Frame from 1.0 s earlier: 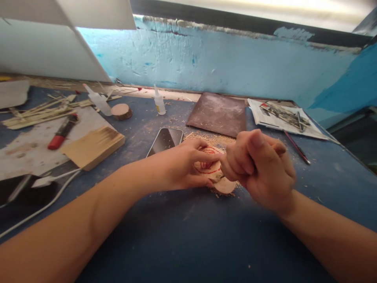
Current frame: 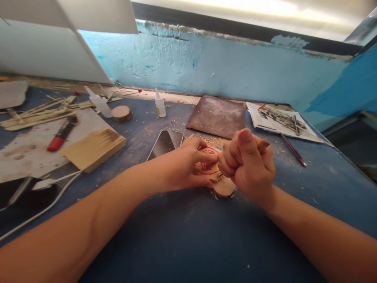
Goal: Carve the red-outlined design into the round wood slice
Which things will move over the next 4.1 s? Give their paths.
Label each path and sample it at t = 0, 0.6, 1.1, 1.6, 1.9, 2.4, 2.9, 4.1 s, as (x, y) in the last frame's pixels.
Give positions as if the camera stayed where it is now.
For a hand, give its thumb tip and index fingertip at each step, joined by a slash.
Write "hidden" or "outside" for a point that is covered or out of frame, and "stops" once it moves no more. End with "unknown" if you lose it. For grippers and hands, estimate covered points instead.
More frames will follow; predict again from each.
round wood slice with red design: (208, 164) (209, 164) (210, 163) (212, 156) (206, 161) (207, 171) (206, 148) (205, 163)
wooden-handled carving tool: (244, 152) (244, 149) (248, 148) (251, 148) (256, 143) (246, 145) (248, 143) (246, 154)
left hand: (212, 185)/(216, 174) (211, 183)/(217, 171) (211, 185)/(220, 167) (210, 166)/(219, 160) (208, 145)/(212, 144) (214, 206)/(220, 164) (215, 147)/(211, 150) (210, 187)/(217, 159)
right hand: (239, 127)/(244, 165) (233, 123)/(242, 158) (257, 111)/(250, 159) (253, 120)/(251, 161) (264, 110)/(256, 155) (234, 126)/(244, 159) (241, 120)/(248, 157) (250, 127)/(252, 176)

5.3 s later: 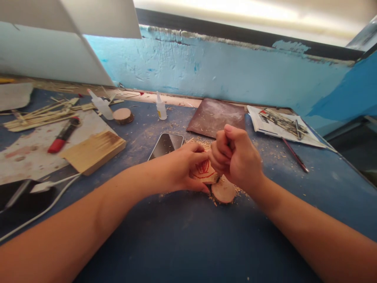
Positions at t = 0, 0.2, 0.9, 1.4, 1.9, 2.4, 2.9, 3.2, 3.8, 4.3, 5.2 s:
wooden-handled carving tool: hidden hidden hidden hidden hidden hidden (258, 154) (259, 158) (248, 155) (250, 156) (254, 159)
left hand: (207, 192)/(217, 172) (207, 192)/(217, 166) (208, 191)/(215, 175) (207, 190)/(217, 163) (208, 191)/(216, 170) (207, 189)/(215, 171) (212, 197)/(222, 167) (213, 195)/(221, 174) (212, 195)/(220, 178) stops
right hand: (227, 116)/(234, 156) (247, 117)/(250, 160) (228, 141)/(243, 176) (247, 139)/(257, 172) (241, 145)/(253, 180) (225, 129)/(238, 165) (270, 122)/(268, 166) (277, 117)/(265, 171) (244, 129)/(253, 164) (232, 146)/(243, 187) (248, 134)/(259, 174)

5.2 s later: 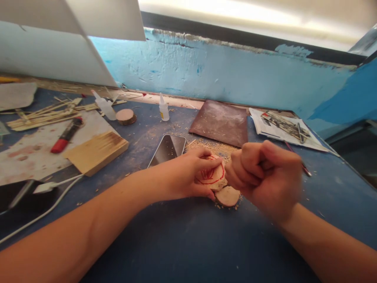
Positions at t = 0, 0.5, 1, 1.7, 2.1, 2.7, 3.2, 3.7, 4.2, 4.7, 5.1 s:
wooden-handled carving tool: (261, 164) (267, 161) (267, 160) (267, 157) (256, 158) (266, 158) (262, 159) (252, 163) hidden hidden hidden
left hand: (214, 198)/(223, 181) (214, 197)/(222, 182) (213, 197)/(223, 181) (215, 194)/(221, 184) (214, 193)/(222, 182) (215, 193)/(222, 180) (215, 193)/(222, 180) (215, 191)/(221, 181) (216, 192)/(221, 182) (186, 148)/(176, 136) (185, 154)/(167, 146)
right hand: (256, 139)/(265, 179) (251, 138)/(263, 176) (244, 137)/(259, 177) (250, 133)/(263, 171) (264, 124)/(269, 166) (272, 112)/(278, 168) (262, 114)/(276, 170) (259, 121)/(261, 180) (230, 137)/(243, 175) (237, 143)/(251, 177) (238, 144)/(251, 176)

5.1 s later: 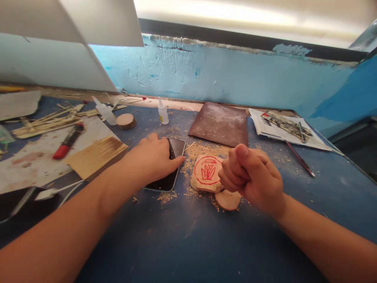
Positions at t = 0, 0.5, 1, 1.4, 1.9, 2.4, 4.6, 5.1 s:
left hand: (184, 156)/(166, 149) (183, 157)/(167, 147) (186, 153)/(167, 142) (172, 169)/(165, 137) (175, 169)/(164, 136) (206, 159)/(203, 147) unknown
right hand: (235, 147)/(250, 178) (237, 145)/(251, 177) (237, 144)/(251, 177) (239, 143)/(252, 177) (236, 143)/(252, 175) (238, 142)/(251, 174) (238, 137)/(251, 173) (237, 137)/(251, 173)

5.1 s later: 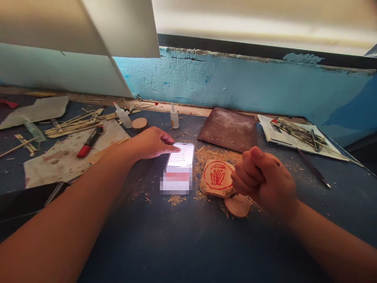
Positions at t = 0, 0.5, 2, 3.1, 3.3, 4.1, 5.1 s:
left hand: (182, 150)/(174, 149) (193, 162)/(177, 148) (223, 198)/(228, 187) (222, 199)/(231, 187) (223, 199)/(231, 186) (223, 196)/(227, 188) (221, 199)/(229, 181)
right hand: (252, 144)/(264, 180) (253, 145)/(263, 180) (273, 142)/(269, 188) (248, 141)/(254, 179) (250, 139)/(257, 178) (246, 140)/(247, 177) (270, 142)/(272, 184)

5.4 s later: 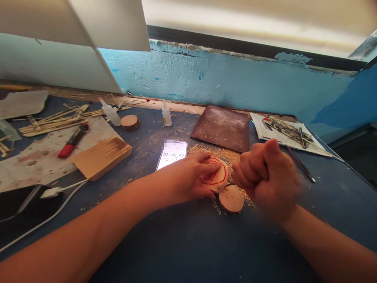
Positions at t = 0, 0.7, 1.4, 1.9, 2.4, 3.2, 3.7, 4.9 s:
wooden-handled carving tool: hidden hidden hidden hidden hidden (249, 180) (251, 191) (244, 174)
left hand: (212, 195)/(221, 174) (213, 195)/(221, 178) (215, 200)/(220, 177) (216, 202)/(221, 181) unknown
right hand: (271, 133)/(264, 179) (242, 137)/(251, 172) (256, 144)/(259, 184) (251, 148)/(253, 189) (231, 150)/(241, 184) (232, 168)/(236, 180) (239, 201)/(237, 198) (251, 151)/(245, 197)

